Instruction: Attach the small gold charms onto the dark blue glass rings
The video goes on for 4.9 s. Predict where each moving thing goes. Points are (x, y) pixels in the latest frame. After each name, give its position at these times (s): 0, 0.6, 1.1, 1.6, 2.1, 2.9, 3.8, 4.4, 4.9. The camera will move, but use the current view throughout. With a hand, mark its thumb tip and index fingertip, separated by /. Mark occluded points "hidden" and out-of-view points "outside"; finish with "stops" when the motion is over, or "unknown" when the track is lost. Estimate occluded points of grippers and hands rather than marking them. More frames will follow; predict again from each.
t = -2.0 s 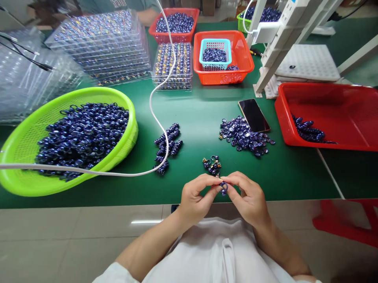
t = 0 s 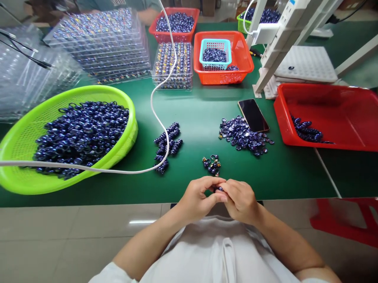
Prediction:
dark blue ring with gold charm: (219, 189) (206, 186) (134, 166) hidden hidden hidden hidden hidden hidden
dark blue ring with gold charm: hidden hidden hidden (217, 167) (227, 175) (220, 179) (227, 184) (222, 186) (212, 186)
left hand: (227, 196)/(228, 184) (209, 195)/(204, 184) (132, 168)/(120, 163) unknown
right hand: (222, 193)/(216, 190) (208, 190)/(201, 184) (196, 190)/(188, 170) (221, 166)/(217, 167) (232, 177)/(232, 174) (226, 187)/(220, 180) (229, 184)/(230, 189) (225, 184)/(226, 189) (219, 189)/(216, 190)

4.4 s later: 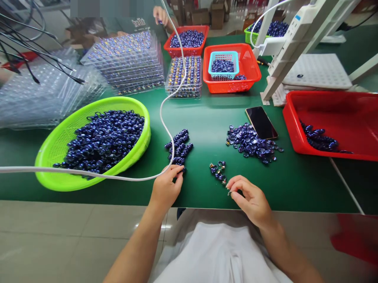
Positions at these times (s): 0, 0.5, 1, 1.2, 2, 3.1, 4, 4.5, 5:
dark blue ring with gold charm: (229, 193) (219, 193) (225, 187) (225, 187) (230, 187) (225, 187) (222, 190) (227, 186) (228, 186)
left hand: (181, 172)/(186, 168) (215, 175)/(214, 170) (221, 177)/(223, 172) (223, 181)/(222, 173) (228, 192)/(226, 184) (228, 192)/(227, 184) (226, 186)/(225, 184) (231, 187)/(232, 182) (229, 190)/(230, 182)
right hand: (233, 192)/(233, 197) (226, 196)/(223, 197) (230, 192)/(227, 192) (229, 193)/(227, 193) (234, 187)/(233, 192) (226, 185)/(230, 188) (230, 194)/(227, 190) (233, 188)/(232, 190) (230, 185)/(232, 186)

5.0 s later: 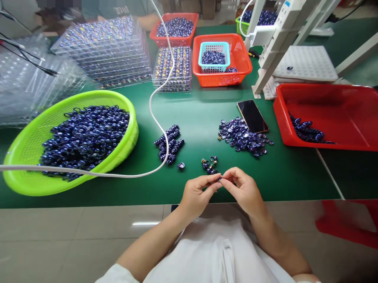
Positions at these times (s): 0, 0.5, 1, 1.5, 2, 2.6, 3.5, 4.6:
dark blue ring with gold charm: (219, 181) (218, 186) (220, 186) (218, 186) (220, 186) (221, 185) (214, 174) (210, 174)
left hand: (220, 184)/(222, 177) (219, 181)/(219, 179) (220, 182)/(219, 179) (217, 184)/(221, 178) (217, 185)/(224, 181) (219, 184)/(222, 181) (215, 172)/(214, 170) (210, 171)/(210, 168)
right hand: (221, 179)/(223, 180) (225, 192)/(214, 194) (228, 188)/(225, 186) (226, 185)/(221, 182) (226, 183)/(221, 181) (227, 182)/(223, 184) (256, 162)/(252, 162) (219, 185)/(212, 176)

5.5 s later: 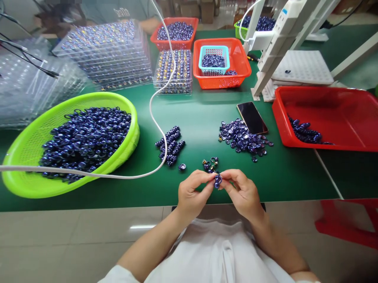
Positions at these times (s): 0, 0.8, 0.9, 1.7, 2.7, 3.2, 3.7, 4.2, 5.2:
dark blue ring with gold charm: (217, 181) (220, 187) (219, 187) (220, 185) (217, 190) (205, 189) (170, 187) hidden hidden
left hand: (215, 182)/(218, 177) (216, 187)/(221, 183) (216, 187)/(221, 183) (220, 181)/(221, 181) (223, 196)/(224, 186) (209, 200)/(210, 182) (166, 187)/(161, 181) (160, 163)/(161, 154) (222, 185)/(221, 180)
right hand: (221, 182)/(220, 178) (219, 184)/(216, 180) (219, 184)/(216, 181) (224, 184)/(219, 176) (220, 192)/(215, 188) (208, 192)/(204, 188) (190, 198)/(177, 182) (228, 167)/(224, 164) (231, 181)/(228, 181)

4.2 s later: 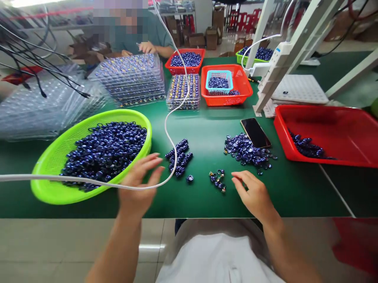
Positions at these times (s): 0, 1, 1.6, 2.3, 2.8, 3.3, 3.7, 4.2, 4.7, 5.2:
dark blue ring with gold charm: hidden (229, 192) (225, 202) (227, 200) (227, 199) (229, 204) (228, 203) (231, 201) (224, 197) (233, 193)
left hand: (172, 173)/(174, 166) (230, 197)/(229, 192) (228, 206)/(227, 202) (226, 205)/(231, 202) (222, 204)/(227, 201) (209, 193)/(211, 185) (194, 177)/(194, 177) (197, 177)/(197, 176) (222, 185)/(220, 181) (225, 194)/(225, 187)
right hand: (234, 180)/(230, 176) (237, 193)/(235, 193) (231, 210)/(225, 201) (226, 200)/(229, 201) (226, 202)/(224, 195) (232, 202)/(233, 206) (232, 202)/(233, 206) (234, 199)/(235, 204) (229, 201)/(227, 201) (235, 194)/(234, 198)

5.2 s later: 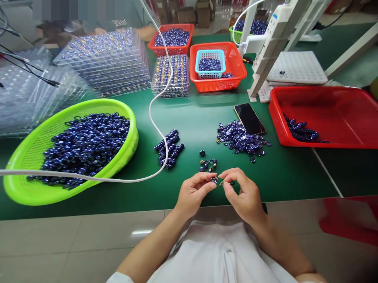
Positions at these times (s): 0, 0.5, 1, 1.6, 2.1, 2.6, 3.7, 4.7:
dark blue ring with gold charm: (223, 182) (217, 185) (216, 184) (215, 184) (212, 182) (213, 184) (214, 185) (215, 192)
right hand: (225, 184)/(225, 187) (221, 184)/(223, 190) (219, 183)/(222, 186) (218, 184)/(222, 186) (216, 184)/(217, 185) (217, 184)/(215, 186) (220, 184)/(217, 186) (224, 194)/(215, 193)

